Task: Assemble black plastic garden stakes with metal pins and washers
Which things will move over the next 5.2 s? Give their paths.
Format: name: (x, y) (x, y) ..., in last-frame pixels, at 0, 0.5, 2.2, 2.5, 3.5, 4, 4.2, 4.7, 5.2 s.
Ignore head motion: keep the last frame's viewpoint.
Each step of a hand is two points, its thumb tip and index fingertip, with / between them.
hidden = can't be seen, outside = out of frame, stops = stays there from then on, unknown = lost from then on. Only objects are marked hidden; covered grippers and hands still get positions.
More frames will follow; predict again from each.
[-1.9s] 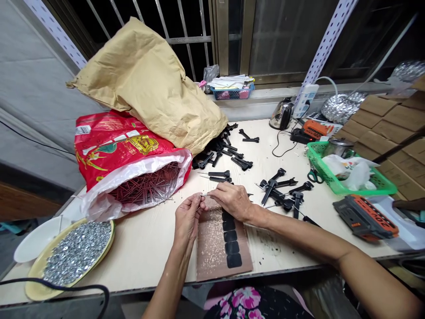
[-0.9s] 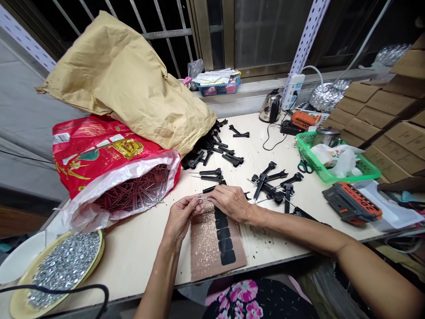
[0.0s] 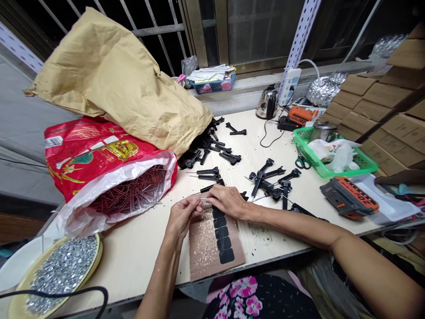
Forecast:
black plastic stake with metal pin: (222, 198) (220, 203) (307, 204) stops
black plastic stake with metal pin: hidden hidden hidden hidden (210, 191) (219, 197) (222, 198) stops
right hand: (208, 200)/(210, 199) (208, 201)/(213, 206) (225, 189)/(226, 189) (237, 177)/(236, 176) (206, 197)/(199, 196) (202, 201)/(197, 199) (204, 201)/(201, 199) (207, 200)/(208, 199) (208, 201)/(207, 199)

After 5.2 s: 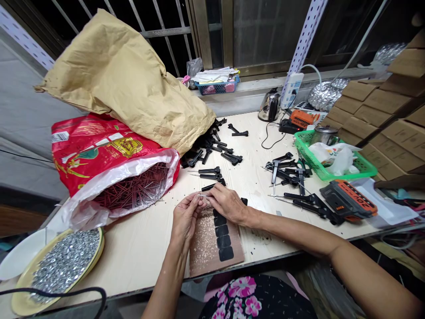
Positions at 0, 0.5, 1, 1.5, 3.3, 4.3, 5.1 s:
black plastic stake with metal pin: (224, 199) (224, 201) (224, 201) (227, 200) (246, 206) (295, 233) hidden
black plastic stake with metal pin: (212, 186) (212, 186) (212, 186) (212, 186) (212, 186) (209, 186) (208, 200)
left hand: (201, 197)/(199, 194) (201, 198)/(199, 195) (205, 199)/(202, 197) (203, 198)/(204, 196) (197, 203)/(197, 200) (179, 206)/(182, 205) (177, 206)/(175, 205)
right hand: (209, 199)/(208, 197) (208, 196)/(211, 203) (210, 198)/(210, 200) (215, 198)/(213, 199) (232, 214)/(232, 217) (197, 185)/(199, 186) (193, 207)/(189, 206)

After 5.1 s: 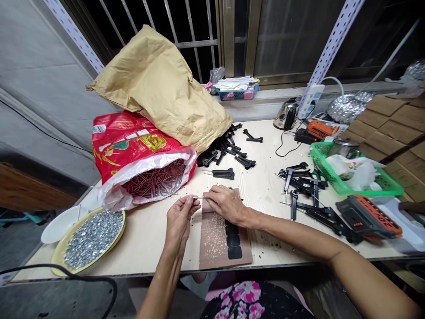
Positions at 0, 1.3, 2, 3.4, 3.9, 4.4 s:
black plastic stake with metal pin: (222, 198) (238, 199) (239, 203) (244, 201) (252, 220) (311, 243)
left hand: (196, 198)/(192, 197) (217, 199)/(214, 200) (221, 202)/(217, 205) (221, 196)/(223, 197) (213, 197)/(213, 194) (212, 198)/(213, 194)
right hand: (209, 201)/(204, 200) (225, 199)/(225, 199) (226, 203)/(226, 203) (235, 200)/(233, 200) (241, 216)/(244, 221) (242, 204)/(243, 211)

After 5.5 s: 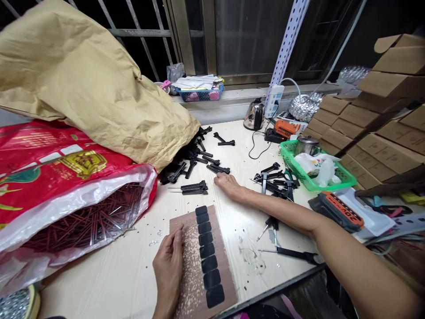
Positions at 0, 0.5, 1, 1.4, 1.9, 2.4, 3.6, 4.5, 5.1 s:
black plastic stake with metal pin: (195, 192) (195, 192) (195, 192) (194, 194) (192, 197) (197, 208) (206, 218) (214, 220) (232, 243)
left hand: (182, 235)/(183, 228) (187, 213)/(191, 213) (174, 219)/(172, 220) (160, 223)/(159, 222) (151, 225)/(153, 223) (155, 231)/(160, 226) (173, 229)/(175, 232) (180, 228)/(189, 230) (174, 235)/(181, 245)
right hand: (220, 182)/(217, 185) (195, 205)/(192, 205) (176, 212)/(169, 208) (182, 189)/(183, 190) (182, 194)/(183, 194) (172, 218)/(178, 216) (184, 228)/(187, 227) (198, 226)/(200, 225) (217, 244)/(220, 247)

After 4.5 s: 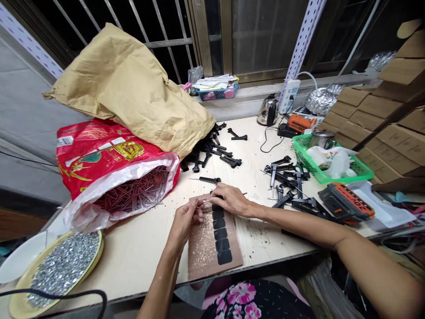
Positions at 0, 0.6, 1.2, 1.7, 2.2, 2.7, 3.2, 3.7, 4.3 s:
black plastic stake with metal pin: (224, 198) (240, 220) (240, 217) (239, 211) (298, 238) (298, 238) hidden hidden hidden
black plastic stake with metal pin: (210, 180) (210, 180) (210, 180) (210, 180) (211, 181) (212, 180) (213, 195) (212, 204) (216, 201)
left hand: (198, 198)/(204, 203) (193, 204)/(198, 214) stops
right hand: (212, 199)/(214, 200) (226, 216)/(230, 221) (226, 214)/(229, 218) (226, 210)/(230, 215) (213, 182)/(219, 182) (197, 180)/(196, 181) (191, 202)/(187, 201) (191, 211)/(185, 210) (196, 208)/(197, 206)

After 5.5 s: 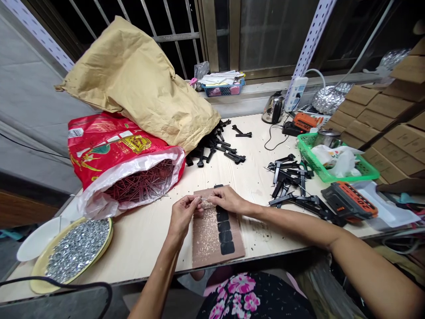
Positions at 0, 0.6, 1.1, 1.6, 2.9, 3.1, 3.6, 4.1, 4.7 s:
black plastic stake with metal pin: (222, 199) (227, 199) (229, 201) (230, 200) (230, 199) (233, 198) (231, 198) (236, 194) (235, 198)
left hand: (202, 199)/(200, 199) (206, 197)/(204, 198) (212, 199)/(209, 200) (212, 197)/(210, 198) stops
right hand: (209, 198)/(214, 204) (211, 199)/(214, 200) (216, 199)/(221, 203) (217, 198)/(220, 201) (216, 197)/(218, 198) stops

